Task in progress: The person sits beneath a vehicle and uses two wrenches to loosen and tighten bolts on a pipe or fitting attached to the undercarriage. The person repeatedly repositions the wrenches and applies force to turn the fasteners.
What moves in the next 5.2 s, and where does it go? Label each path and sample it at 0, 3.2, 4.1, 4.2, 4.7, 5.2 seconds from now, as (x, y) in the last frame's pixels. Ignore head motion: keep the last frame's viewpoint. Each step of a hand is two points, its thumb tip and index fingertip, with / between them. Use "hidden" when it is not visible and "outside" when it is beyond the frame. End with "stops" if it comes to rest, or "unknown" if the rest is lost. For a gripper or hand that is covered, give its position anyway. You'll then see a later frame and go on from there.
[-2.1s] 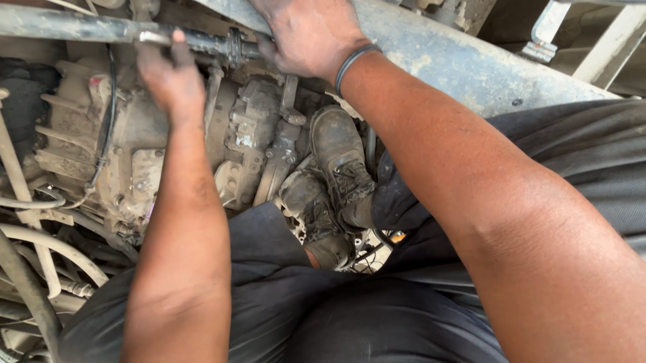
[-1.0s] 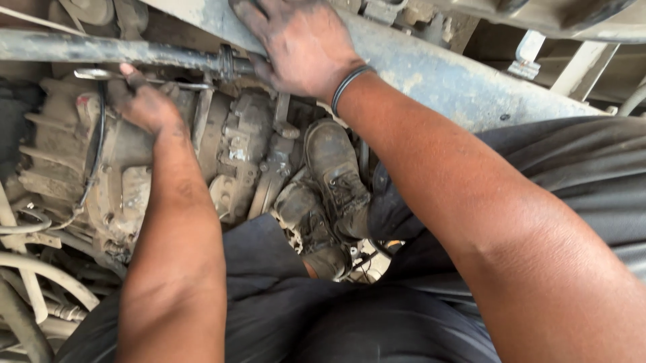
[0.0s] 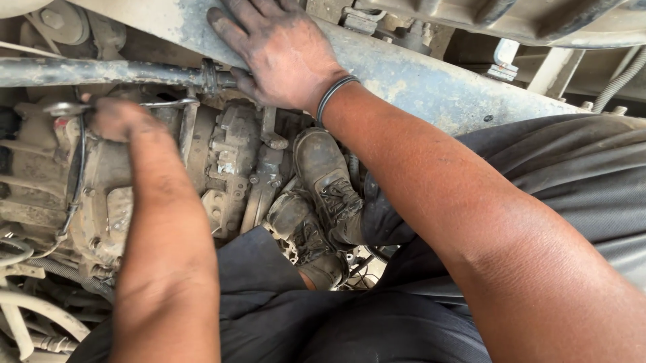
silver ring wrench: (121, 105) (130, 91) (115, 102) (93, 95) (142, 96) (159, 86)
left hand: (83, 93)/(101, 104) (113, 84)/(111, 85) (77, 92)/(75, 98) (48, 92)/(42, 98) (132, 84)/(112, 84) (165, 78)/(138, 76)

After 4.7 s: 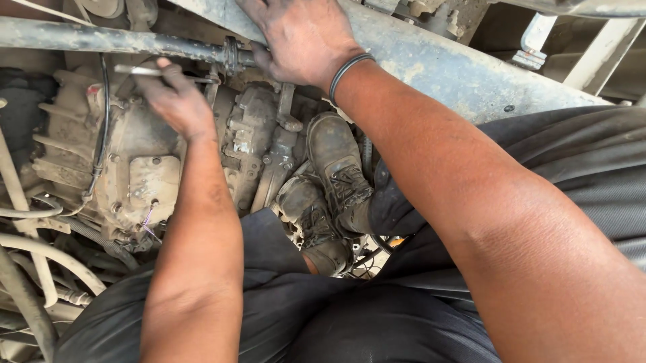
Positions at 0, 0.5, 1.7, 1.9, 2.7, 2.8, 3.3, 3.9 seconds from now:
silver ring wrench: (165, 75) (181, 66) (162, 78) (156, 74) (87, 84) (120, 98) hidden hidden
left hand: (156, 62)/(138, 61) (187, 58)/(161, 55) (129, 73)/(112, 70) (118, 58)/(114, 59) (115, 66)/(97, 60) (131, 69)/(108, 59) (277, 142)/(260, 122) (266, 161)/(268, 142)
right hand: (261, 51)/outside (260, 48)/outside (259, 55)/outside (257, 53)/outside (248, 55)/outside (253, 58)/outside (263, 149)/(277, 145) (284, 166)/(285, 152)

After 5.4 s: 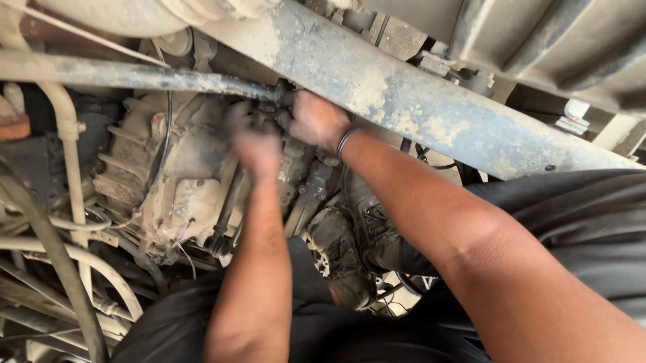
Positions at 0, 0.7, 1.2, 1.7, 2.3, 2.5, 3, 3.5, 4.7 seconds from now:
left hand: (255, 124)/(232, 105) (65, 46)/(48, 47) (59, 45)/(71, 43) (80, 34)/(62, 37) (84, 38)/(65, 40) (84, 39)/(63, 39) (80, 39)/(61, 50) (75, 38)/(54, 52) (72, 42)/(45, 55)
right hand: (287, 119)/(287, 110) (184, 103)/(180, 66) (126, 83)/(135, 25) (184, 72)/(190, 70) (227, 100)/(247, 90) (259, 111)/(271, 119) (280, 105)/(283, 106) (279, 97)/(278, 95) (246, 93)/(240, 81)

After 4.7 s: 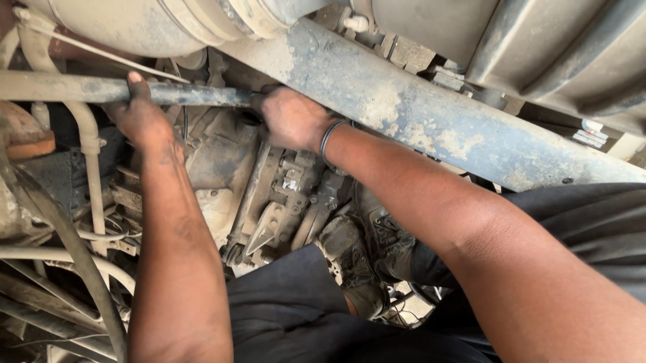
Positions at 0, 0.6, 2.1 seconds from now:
left hand: (134, 81)/(111, 89) (108, 81)/(113, 83) (92, 89)/(116, 92)
right hand: (278, 125)/(273, 114) (209, 151)/(192, 91) (202, 138)/(203, 132)

